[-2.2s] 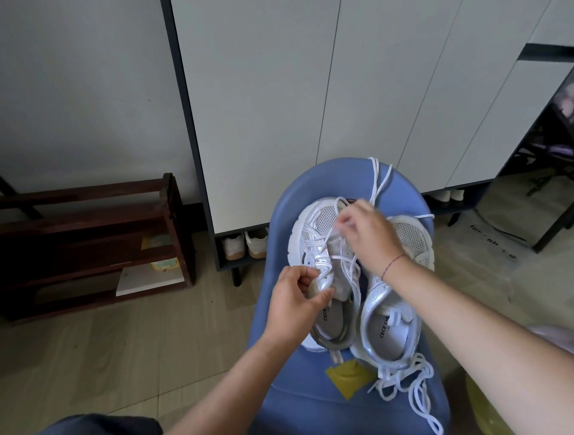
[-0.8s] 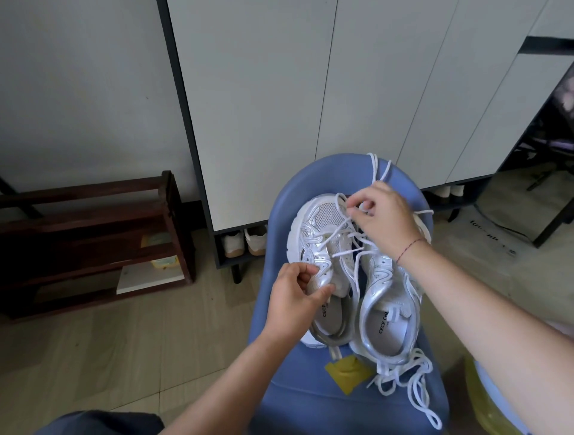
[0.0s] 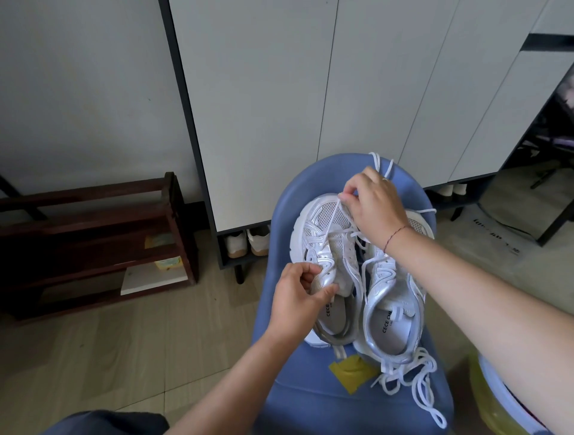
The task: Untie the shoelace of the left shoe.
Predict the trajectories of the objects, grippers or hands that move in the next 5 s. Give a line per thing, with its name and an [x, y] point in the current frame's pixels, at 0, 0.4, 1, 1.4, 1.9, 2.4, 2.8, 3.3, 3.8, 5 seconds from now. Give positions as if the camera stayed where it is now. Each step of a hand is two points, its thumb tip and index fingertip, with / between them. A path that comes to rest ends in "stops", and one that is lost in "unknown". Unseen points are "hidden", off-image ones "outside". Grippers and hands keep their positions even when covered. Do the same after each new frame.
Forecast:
white shoelace: [345, 224] [366, 210] [341, 232] [341, 248] [353, 275] [347, 263] [344, 251] [339, 255] [343, 244] [338, 244]
right hand: [341, 192]/[348, 194] [369, 140]/[372, 148] [325, 233]/[326, 225] [321, 235]/[335, 244] [327, 251]/[338, 278] [328, 235]/[326, 234] [346, 221]/[347, 224] [336, 246]/[334, 234] [349, 219]/[353, 225] [320, 243]/[343, 251]

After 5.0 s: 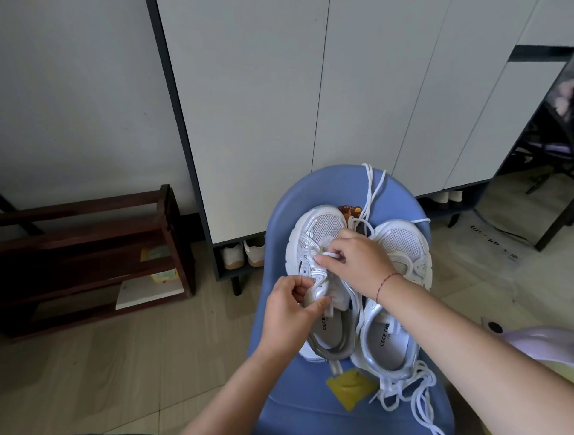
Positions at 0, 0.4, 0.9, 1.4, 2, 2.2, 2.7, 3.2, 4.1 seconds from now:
white shoelace: [332, 257] [340, 253] [335, 242] [342, 239] [339, 247] [338, 249] [342, 235] [343, 238] [337, 251]
right hand: [315, 255]/[337, 263] [342, 225]/[332, 240] [319, 250]/[322, 241] [335, 221]/[340, 226] [326, 250]/[332, 244] [326, 251]/[332, 244] [350, 228]/[352, 230] [323, 244]/[331, 231] [330, 260]/[332, 250]

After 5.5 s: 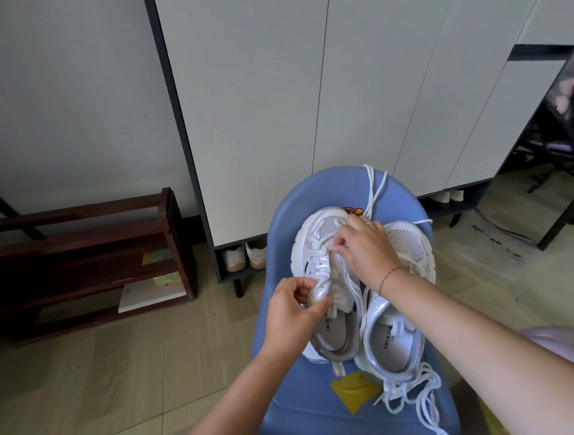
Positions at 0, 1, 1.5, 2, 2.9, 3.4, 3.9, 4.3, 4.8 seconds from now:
white shoelace: [341, 256] [338, 254] [361, 233] [344, 243] [368, 235] [351, 250] [355, 244] [357, 248] [358, 248]
left hand: [330, 296]/[317, 286] [330, 297]/[316, 285] [330, 296]/[316, 285] [330, 297]/[315, 285] [331, 297]/[316, 285] [335, 244]/[331, 238] [353, 254]/[339, 264] [349, 262]/[339, 273] [354, 255]/[342, 278]
right hand: [336, 252]/[339, 251] [334, 251]/[337, 250] [366, 207]/[371, 204] [335, 251]/[341, 237] [380, 195]/[386, 200] [349, 246]/[355, 241] [357, 243]/[360, 246] [364, 236]/[366, 242] [359, 238]/[362, 244]

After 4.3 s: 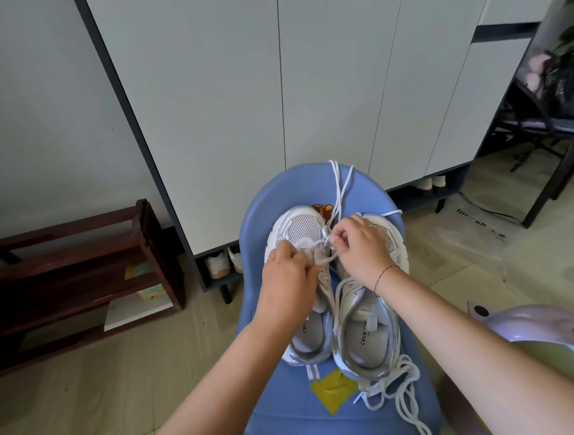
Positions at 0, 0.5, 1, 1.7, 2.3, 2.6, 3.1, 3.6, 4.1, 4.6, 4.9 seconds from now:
white shoelace: [326, 246] [327, 246] [391, 223] [329, 261] [350, 252] [328, 248] [360, 223] [362, 271] [357, 269] [346, 246] [334, 252]
right hand: [333, 234]/[334, 239] [327, 235]/[331, 241] [431, 187]/[427, 190] [318, 244]/[326, 245] [351, 229]/[354, 218] [319, 245]/[323, 236] [378, 202]/[377, 203] [339, 228]/[336, 209] [349, 214]/[344, 222] [337, 232]/[338, 229] [323, 240]/[325, 242]

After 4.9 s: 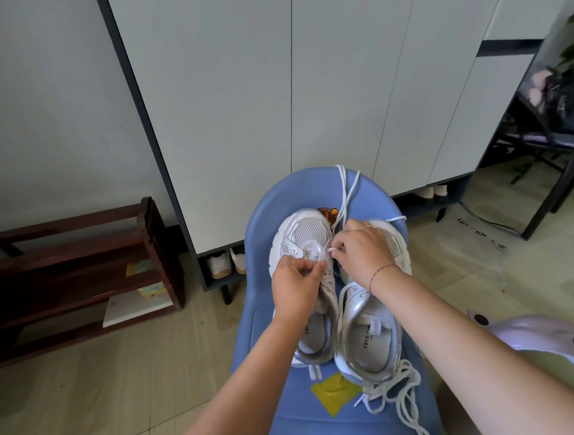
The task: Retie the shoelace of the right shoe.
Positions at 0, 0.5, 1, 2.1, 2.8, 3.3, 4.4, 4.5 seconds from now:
white shoelace: [339, 256] [378, 264] [453, 225] [390, 190] [385, 270] [408, 290] [378, 303] [384, 303]
left hand: [322, 257]/[314, 268] [321, 250]/[319, 258] [425, 314]/[421, 313] [410, 10]/[414, 6] [444, 317]/[418, 262] [338, 317]/[333, 340] [395, 280]/[371, 243] [391, 279]/[371, 237]
right hand: [329, 243]/[330, 245] [362, 215]/[358, 224] [545, 127]/[544, 126] [352, 267]/[342, 246] [381, 206]/[380, 203] [498, 267]/[483, 253] [382, 295]/[375, 287] [385, 292]/[380, 290]

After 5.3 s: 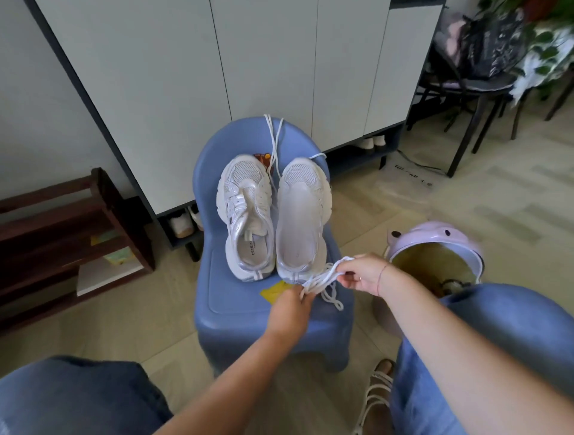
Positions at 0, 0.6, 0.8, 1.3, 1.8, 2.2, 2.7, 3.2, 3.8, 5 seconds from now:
white shoelace: [323, 276] [315, 281] [316, 283] [315, 282] [334, 273] [361, 263] [425, 265] [433, 273] [422, 277] hidden
white shoelace: [330, 292] [330, 292] [330, 292] [325, 287] [337, 279] [365, 261] [437, 262] [442, 264] [429, 268] hidden
left hand: [311, 290]/[307, 301] [312, 295]/[293, 277] [313, 296]/[299, 281] [315, 289]/[300, 283] [327, 281]/[335, 290] [357, 269]/[351, 272] [416, 267]/[428, 263] [424, 269]/[432, 264] [416, 267]/[419, 268] [262, 153]/[269, 157]
right hand: [337, 272]/[336, 269] [328, 267]/[333, 266] [325, 267]/[334, 266] [322, 274]/[326, 285] [324, 274]/[327, 278] [360, 251]/[360, 255] [428, 264]/[430, 265] [430, 271]/[432, 275] [441, 264]/[434, 269] [319, 140]/[323, 157]

